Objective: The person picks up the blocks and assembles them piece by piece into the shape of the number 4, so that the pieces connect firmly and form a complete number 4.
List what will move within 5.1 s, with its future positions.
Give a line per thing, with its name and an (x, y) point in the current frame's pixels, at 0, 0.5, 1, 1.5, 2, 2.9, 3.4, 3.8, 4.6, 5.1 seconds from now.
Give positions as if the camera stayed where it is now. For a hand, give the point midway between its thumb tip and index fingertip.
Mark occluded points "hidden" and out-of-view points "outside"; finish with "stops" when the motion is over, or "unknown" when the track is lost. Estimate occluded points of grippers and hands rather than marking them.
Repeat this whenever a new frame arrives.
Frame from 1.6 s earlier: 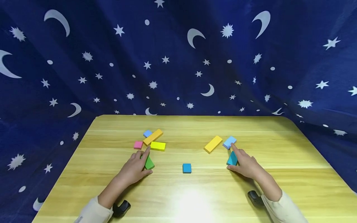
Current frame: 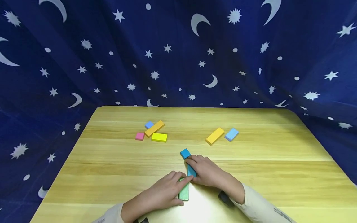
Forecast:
green rectangular block: (184, 190) (189, 185) (190, 186) stops
left hand: (193, 193) (198, 186) (193, 193) (194, 193) (195, 194) (199, 189) stops
right hand: (191, 172) (196, 166) (199, 165) (196, 167) (196, 168) (196, 165) (195, 161) (188, 148) (185, 153) (193, 154)

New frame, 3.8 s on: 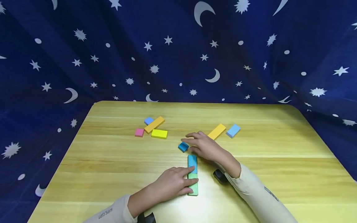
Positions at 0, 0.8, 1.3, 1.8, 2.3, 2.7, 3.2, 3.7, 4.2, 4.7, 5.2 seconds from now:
small teal square block: (184, 147) (186, 150) (191, 151) stops
left hand: (200, 189) (201, 189) (201, 190) (201, 189) (201, 189) (201, 188) (202, 177) stops
right hand: (190, 146) (187, 151) (194, 152) (194, 152) (195, 152) (196, 152) stops

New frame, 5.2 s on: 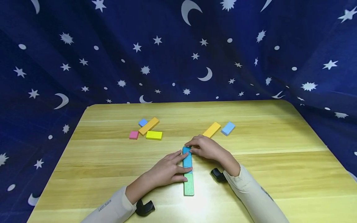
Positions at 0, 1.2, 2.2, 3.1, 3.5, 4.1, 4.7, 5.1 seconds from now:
light blue rectangular block: (228, 128) (228, 128) (227, 130) (222, 143) (212, 148) (203, 150) (198, 151) (197, 150)
right hand: (191, 149) (222, 128) (230, 129) (226, 145) (216, 151) (206, 153) (201, 153) (200, 153)

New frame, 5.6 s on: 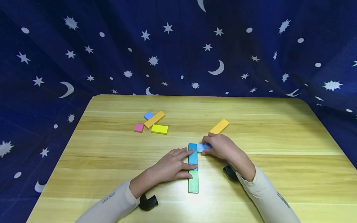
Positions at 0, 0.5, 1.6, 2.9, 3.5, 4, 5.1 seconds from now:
long yellow-orange block: (219, 128) (219, 128) (219, 128) (219, 128) (218, 128) (217, 129) (203, 128)
right hand: (207, 151) (207, 151) (208, 148) (219, 123) (222, 124) (221, 127) (204, 129)

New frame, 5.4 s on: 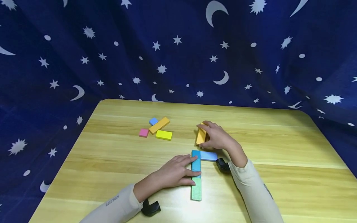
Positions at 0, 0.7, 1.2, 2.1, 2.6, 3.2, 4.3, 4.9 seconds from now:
right hand: (203, 136) (199, 141) (199, 140) (203, 138) (202, 139) (202, 139) (200, 150) (200, 153)

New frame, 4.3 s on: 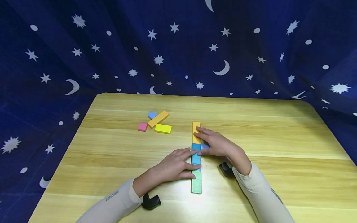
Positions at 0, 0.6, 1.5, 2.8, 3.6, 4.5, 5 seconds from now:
left hand: (203, 175) (202, 175) (203, 175) (203, 175) (202, 170) (168, 126) (171, 132)

